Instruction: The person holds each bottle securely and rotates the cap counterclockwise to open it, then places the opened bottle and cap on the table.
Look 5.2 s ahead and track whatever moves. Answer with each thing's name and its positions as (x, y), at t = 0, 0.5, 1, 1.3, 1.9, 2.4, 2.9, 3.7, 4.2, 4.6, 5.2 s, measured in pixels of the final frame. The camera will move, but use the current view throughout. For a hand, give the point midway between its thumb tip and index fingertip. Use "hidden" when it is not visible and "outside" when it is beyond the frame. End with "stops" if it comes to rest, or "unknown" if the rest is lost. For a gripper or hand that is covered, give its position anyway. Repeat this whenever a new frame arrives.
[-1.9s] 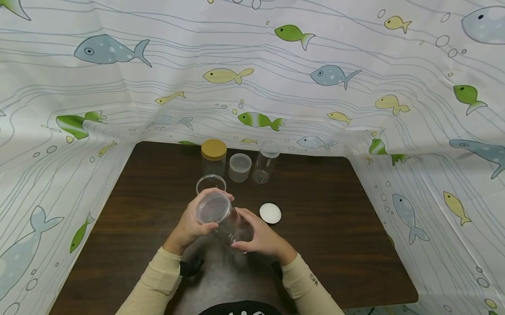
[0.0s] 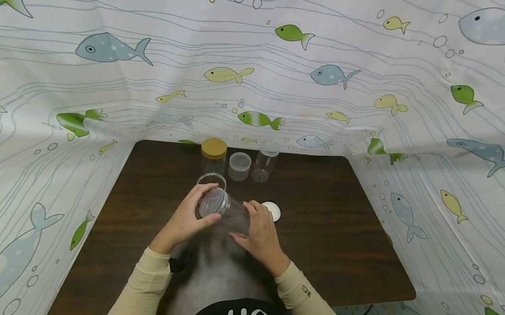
clear plastic jar: (232, 216) (236, 215) (243, 209) (245, 208) (246, 206) (252, 201) (265, 194) (281, 184) (290, 175) (293, 173) (292, 167)
clear round plastic lid: (213, 203) (204, 198) (196, 191) (181, 187) (174, 197) (175, 208) (176, 211) stops
left hand: (213, 201) (201, 194) (189, 193) (173, 190) (167, 197) (168, 209) (168, 213) (168, 215) (163, 217) (164, 218) unknown
right hand: (232, 221) (235, 220) (241, 216) (244, 215) (245, 213) (251, 209) (261, 202) (276, 190) (288, 176) (290, 173) (290, 168)

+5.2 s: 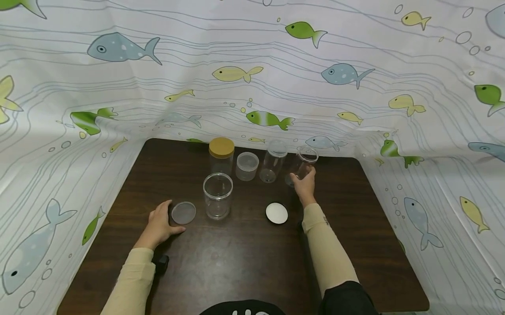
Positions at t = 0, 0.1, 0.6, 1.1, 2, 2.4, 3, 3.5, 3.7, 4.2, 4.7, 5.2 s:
clear plastic jar: (272, 164) (272, 164) (272, 164) (272, 164) (273, 168) (274, 179) (263, 195) (255, 205) (254, 213) (248, 221) (246, 220) (248, 215)
clear round plastic lid: (278, 148) (278, 148) (278, 148) (278, 148) (278, 146) (272, 160) (251, 183) (238, 199) (235, 208) (228, 214) (226, 214) (231, 209)
right hand: (299, 169) (301, 169) (284, 166) (273, 166) (271, 165) (271, 179) (263, 199) (255, 210) (253, 215) (246, 224) (247, 223) (249, 219)

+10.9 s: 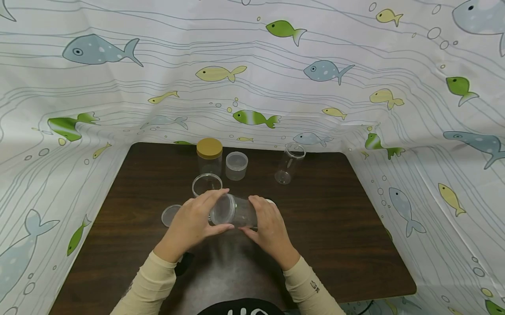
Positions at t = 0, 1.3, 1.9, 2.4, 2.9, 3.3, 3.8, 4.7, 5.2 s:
left hand: (225, 211) (225, 216) (222, 217) (220, 217) (221, 214) (219, 212) (214, 210) (220, 214) (221, 207)

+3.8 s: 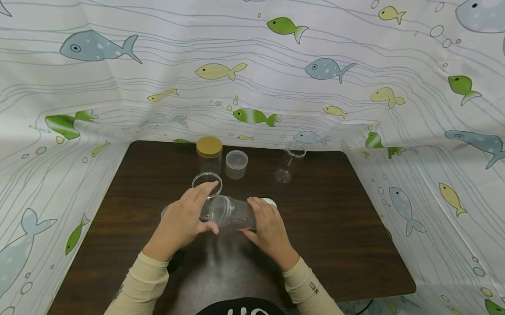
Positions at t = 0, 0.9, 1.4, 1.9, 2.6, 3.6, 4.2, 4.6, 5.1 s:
clear plastic jar: (238, 214) (238, 214) (239, 215) (239, 214) (240, 212) (255, 202) (277, 193) (289, 191) (297, 192)
clear round plastic lid: (220, 211) (219, 212) (217, 209) (213, 206) (202, 209) (192, 203) (171, 198) stops
left hand: (214, 209) (221, 213) (221, 207) (217, 204) (203, 212) (188, 204) (167, 200) stops
right hand: (239, 217) (238, 218) (238, 218) (238, 217) (241, 216) (253, 207) (274, 196) (285, 193) (294, 195)

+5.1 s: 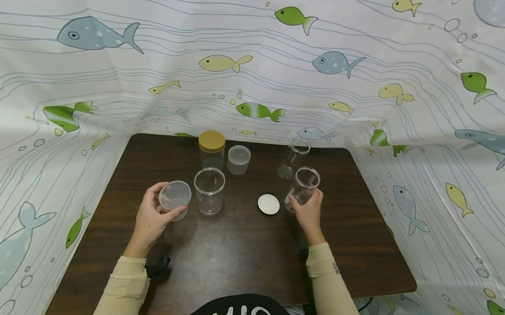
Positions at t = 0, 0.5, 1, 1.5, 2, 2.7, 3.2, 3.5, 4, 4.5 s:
clear round plastic lid: (175, 195) (173, 194) (170, 191) (163, 192) (154, 197) (152, 204) stops
left hand: (169, 197) (167, 195) (164, 192) (156, 193) (147, 197) (143, 203) (145, 206) (145, 208) (143, 204) (142, 204)
right hand: (297, 193) (301, 193) (304, 191) (309, 191) (302, 190) (291, 189) (284, 187) (275, 185) (258, 175) (247, 167)

